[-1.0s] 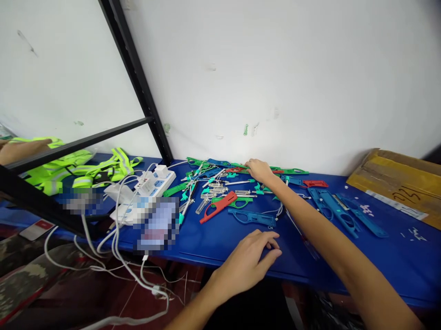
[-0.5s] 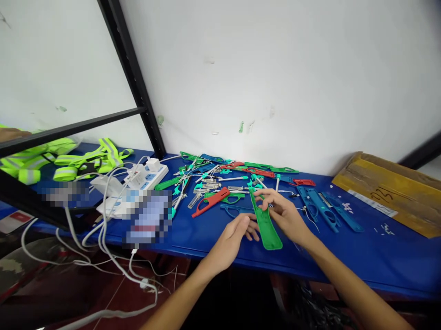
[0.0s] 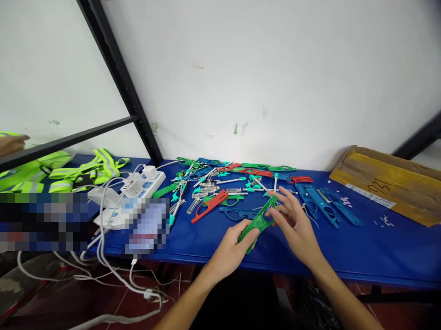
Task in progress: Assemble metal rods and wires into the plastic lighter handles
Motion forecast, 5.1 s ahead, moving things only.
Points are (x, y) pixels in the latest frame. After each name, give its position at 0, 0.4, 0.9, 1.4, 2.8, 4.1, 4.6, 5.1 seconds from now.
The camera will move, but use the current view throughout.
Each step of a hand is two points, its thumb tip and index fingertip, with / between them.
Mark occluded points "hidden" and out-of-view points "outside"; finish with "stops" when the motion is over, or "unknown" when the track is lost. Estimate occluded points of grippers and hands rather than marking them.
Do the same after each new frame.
green plastic lighter handle half: (258, 224) (234, 208) (236, 207) (239, 207) (235, 203) stops
green plastic lighter handle half: (281, 169) (281, 169) (272, 170) (281, 170) (254, 240) (252, 243) (279, 232) (279, 232)
metal rod with teal collar and wire: (260, 184) (260, 184) (260, 184) (260, 184) (250, 186) (310, 106) (326, 205) (301, 213)
left hand: (259, 227)/(257, 240) (230, 211)/(227, 202) (239, 218)/(240, 210) (240, 219)/(240, 206) (257, 249)/(258, 225) (257, 246)/(258, 227) (286, 229)/(282, 213) (272, 198)/(274, 189)
right hand: (274, 210)/(275, 188) (254, 169)/(256, 164) (269, 170)/(270, 164) (278, 175)/(279, 169) (245, 187)/(246, 179) (321, 99)/(343, 88) (317, 205)/(311, 192) (295, 215)/(283, 202)

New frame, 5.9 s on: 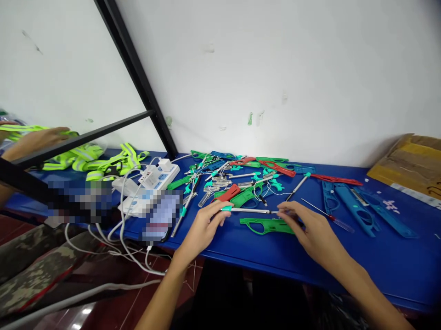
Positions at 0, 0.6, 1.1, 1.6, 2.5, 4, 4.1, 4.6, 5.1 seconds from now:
green plastic lighter handle half: (269, 225) (267, 228) (270, 229) (266, 231) (262, 231) (275, 232) (274, 231) (276, 227) (276, 219)
metal rod with teal collar and wire: (247, 211) (250, 221) (245, 222) (241, 227) (223, 231) (237, 227) (237, 227) (225, 226) (228, 224)
small teal plastic trigger: hidden hidden hidden hidden (275, 188) (285, 187) (287, 187) (266, 229) (266, 225)
left hand: (230, 209)/(236, 207) (239, 221)/(240, 223) (242, 227)/(248, 216) (236, 229)/(243, 224) (241, 231)/(246, 230) (240, 233)/(247, 215) (241, 232)/(248, 215) (267, 238)/(272, 224) (264, 237)/(269, 223)
right hand: (279, 216)/(276, 212) (284, 228)/(277, 218) (281, 231)/(274, 221) (276, 238)/(270, 222) (273, 237)/(267, 230) (275, 189)/(279, 184) (278, 189)/(281, 188) (277, 240)/(269, 230) (286, 237)/(277, 232)

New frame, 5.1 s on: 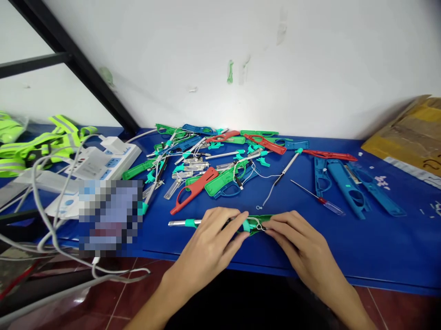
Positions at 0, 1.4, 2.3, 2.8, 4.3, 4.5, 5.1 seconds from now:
left hand: (244, 234)/(251, 217) (249, 236)/(249, 231) (239, 223)/(244, 226) (241, 225)/(243, 225) (248, 241)/(247, 230) (248, 242)/(247, 227) (246, 232)/(247, 220)
right hand: (270, 230)/(261, 226) (270, 233)/(255, 225) (271, 231)/(257, 226) (272, 231)/(261, 228) (269, 241)/(255, 231) (269, 243)/(251, 229) (268, 247)/(252, 223)

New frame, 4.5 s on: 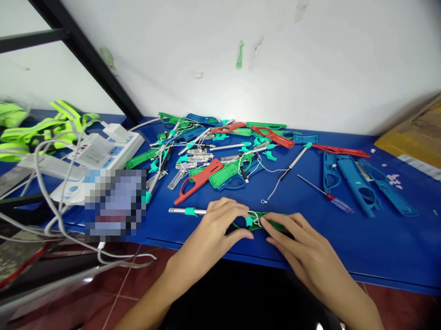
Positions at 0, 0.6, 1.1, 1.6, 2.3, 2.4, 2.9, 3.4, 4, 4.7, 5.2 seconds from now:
left hand: (252, 236)/(252, 220) (251, 226)/(252, 213) (247, 225)/(250, 215) (247, 225)/(250, 214) (248, 226)/(249, 214) (249, 226)/(249, 214) (243, 221)/(253, 215) (238, 213)/(242, 215) (240, 212)/(244, 217) stops
right hand: (274, 237)/(256, 223) (273, 241)/(257, 217) (273, 238)/(256, 219) (274, 242)/(262, 215) (271, 241)/(255, 220) (271, 242)/(256, 220) (272, 241)/(257, 218) (273, 240)/(256, 222) (283, 236)/(257, 223) stops

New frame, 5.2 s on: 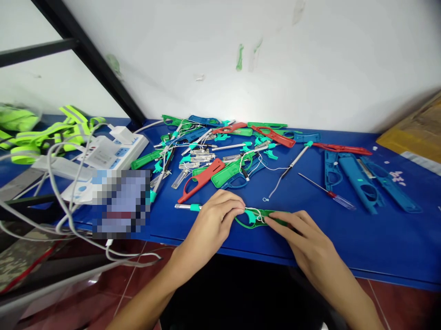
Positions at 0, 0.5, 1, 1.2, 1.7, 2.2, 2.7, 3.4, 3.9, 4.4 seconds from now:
metal rod with teal collar and wire: (201, 208) (197, 222) (199, 212) (200, 213) (204, 211) (204, 211) (205, 209) stops
left hand: (242, 207)/(248, 215) (243, 218)/(251, 221) (242, 212)/(247, 216) (242, 211)/(248, 216) (245, 210)/(251, 216) (246, 210)/(248, 212) (248, 209)/(250, 212) (249, 206)/(253, 214) (251, 209)/(251, 214) (254, 208)/(254, 215)
right hand: (284, 230)/(260, 220) (283, 229)/(261, 220) (284, 227)/(264, 218) (285, 227)/(264, 217) (282, 227)/(266, 218) (282, 227)/(270, 222) stops

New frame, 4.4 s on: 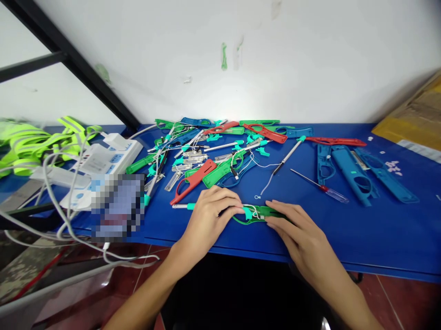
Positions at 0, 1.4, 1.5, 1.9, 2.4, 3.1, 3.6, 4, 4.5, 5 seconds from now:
green plastic lighter handle half: (260, 214) (256, 214) (255, 213) (247, 216) (249, 216) (250, 219) (255, 221) (259, 226) (255, 222) (258, 229)
metal rod with teal collar and wire: (196, 206) (198, 210) (198, 210) (198, 210) (187, 211) (182, 224) stops
small teal plastic trigger: (248, 214) (248, 214) (248, 213) (249, 215) (248, 214) (248, 216) (251, 219) (250, 224) stops
left hand: (244, 206)/(244, 213) (225, 215)/(229, 203) (220, 211)/(226, 208) (223, 213)/(228, 212) (216, 217)/(243, 209) (230, 217)/(241, 215) (223, 217)/(248, 216) (224, 215)/(248, 217) (231, 215)/(245, 210) (233, 215)/(243, 214)
right hand: (274, 223)/(261, 222) (287, 230)/(246, 213) (285, 230)/(246, 213) (283, 231)/(247, 216) (282, 230)/(248, 212) (283, 232)/(247, 215) (269, 225)/(252, 215) (264, 222)/(257, 222) (260, 215)/(262, 219) (260, 219)/(254, 221)

